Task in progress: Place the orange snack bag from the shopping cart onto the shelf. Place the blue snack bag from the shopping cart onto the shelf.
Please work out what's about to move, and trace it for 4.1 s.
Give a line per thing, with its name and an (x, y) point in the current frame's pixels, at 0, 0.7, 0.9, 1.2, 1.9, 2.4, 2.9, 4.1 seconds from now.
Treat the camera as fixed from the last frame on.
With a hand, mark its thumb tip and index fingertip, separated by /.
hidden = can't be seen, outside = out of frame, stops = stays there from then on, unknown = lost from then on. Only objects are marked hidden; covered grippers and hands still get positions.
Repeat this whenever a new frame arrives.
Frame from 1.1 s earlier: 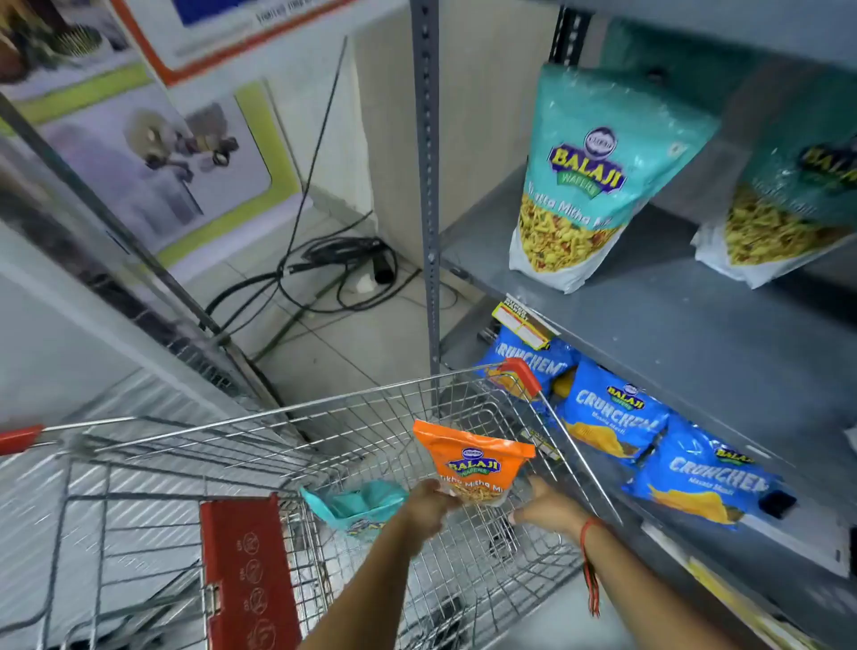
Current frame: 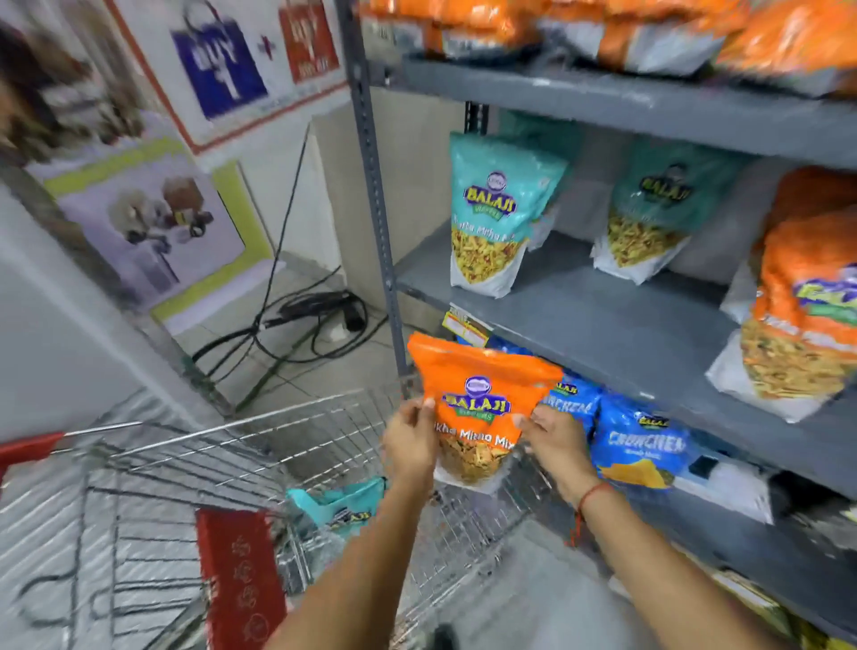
orange Balaji Tikha Mitha Mix bag: (475, 415) (755, 225) (788, 272) outside outside outside outside outside
teal Balaji Khatta Mitha Mix bag: (341, 516) hidden hidden hidden hidden hidden hidden (360, 490)
left hand: (431, 402)/(442, 410) (709, 127)/(768, 129) (754, 183)/(784, 213) outside outside outside (554, 278)/(541, 274) (332, 503)/(326, 516)
right hand: (515, 419)/(516, 435) outside outside outside outside outside (674, 326)/(667, 318) (390, 487)/(389, 488)

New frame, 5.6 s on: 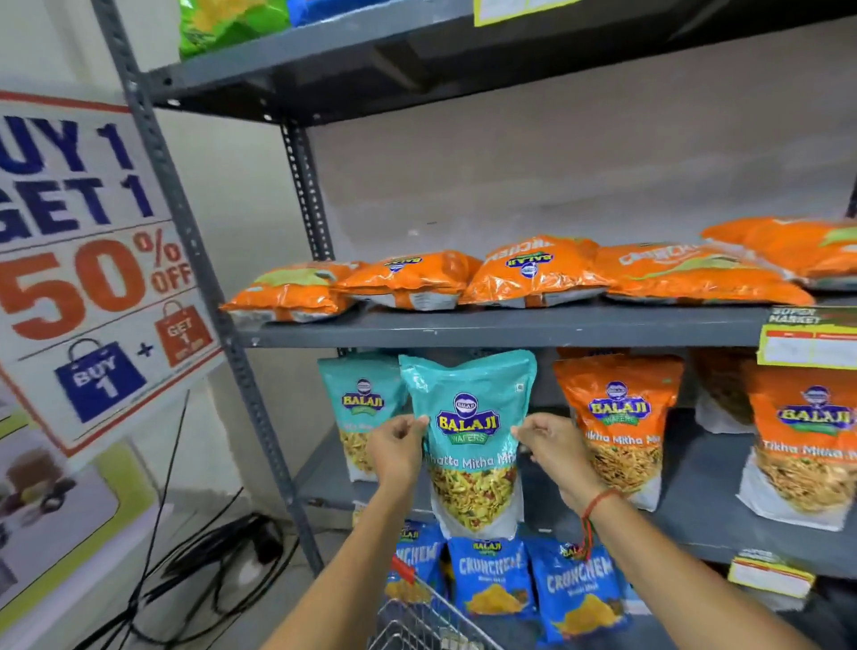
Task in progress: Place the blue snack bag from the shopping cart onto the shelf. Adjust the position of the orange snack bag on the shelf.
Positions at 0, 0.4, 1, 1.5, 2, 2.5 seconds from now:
teal Balaji Khatta Mitha Mix bag: (470, 444) (491, 415) (494, 427) (491, 431) (493, 420) (493, 420)
left hand: (423, 418)/(422, 442) (456, 397)/(455, 412) (481, 460)/(466, 435) (488, 482)/(473, 449) (492, 429)/(441, 398) (723, 432)/(662, 377)
right hand: (513, 429)/(517, 444) (526, 406)/(526, 411) (510, 464)/(533, 434) (502, 488)/(511, 456) (517, 478)/(546, 432) (724, 454)/(766, 419)

